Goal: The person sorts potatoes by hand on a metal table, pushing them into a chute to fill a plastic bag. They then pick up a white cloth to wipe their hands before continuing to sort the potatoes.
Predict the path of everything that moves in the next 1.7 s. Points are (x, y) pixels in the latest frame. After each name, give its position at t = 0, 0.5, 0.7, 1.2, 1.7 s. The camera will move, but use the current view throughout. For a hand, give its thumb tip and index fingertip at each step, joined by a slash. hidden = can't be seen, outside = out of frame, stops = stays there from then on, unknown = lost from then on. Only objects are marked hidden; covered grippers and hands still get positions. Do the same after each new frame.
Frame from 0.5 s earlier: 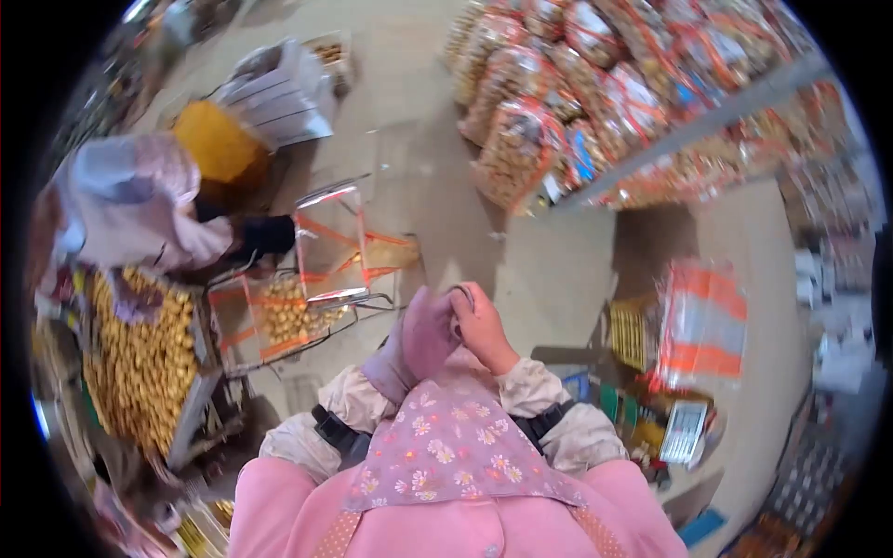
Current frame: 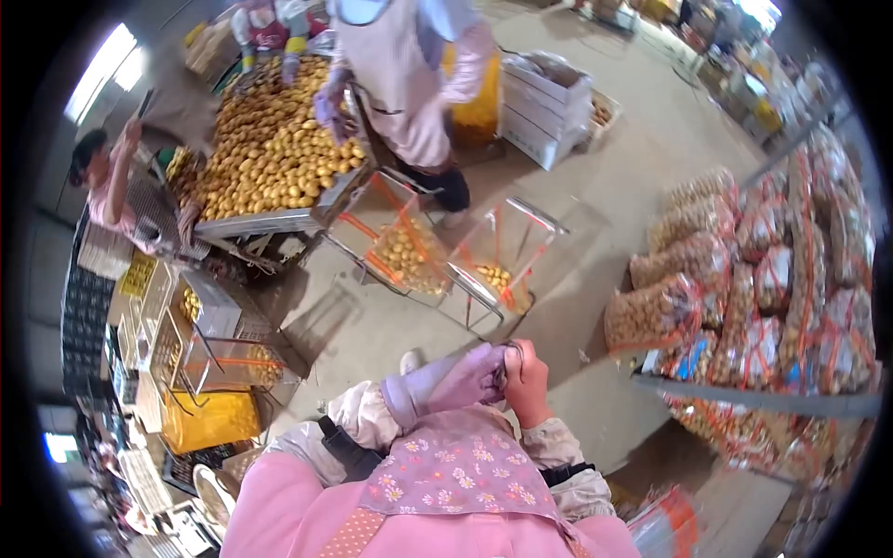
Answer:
purple rubber glove: (490, 372) (314, 301) (269, 294) (256, 256) (221, 239)
left hand: (495, 367)/(515, 370) (277, 303)/(308, 314) (267, 296)/(285, 307) (246, 250)/(258, 271) (212, 228)/(223, 244)
right hand: (508, 349)/(507, 344) (336, 270)/(345, 262) (257, 267)/(265, 261) (251, 243)/(261, 246) (219, 232)/(225, 231)

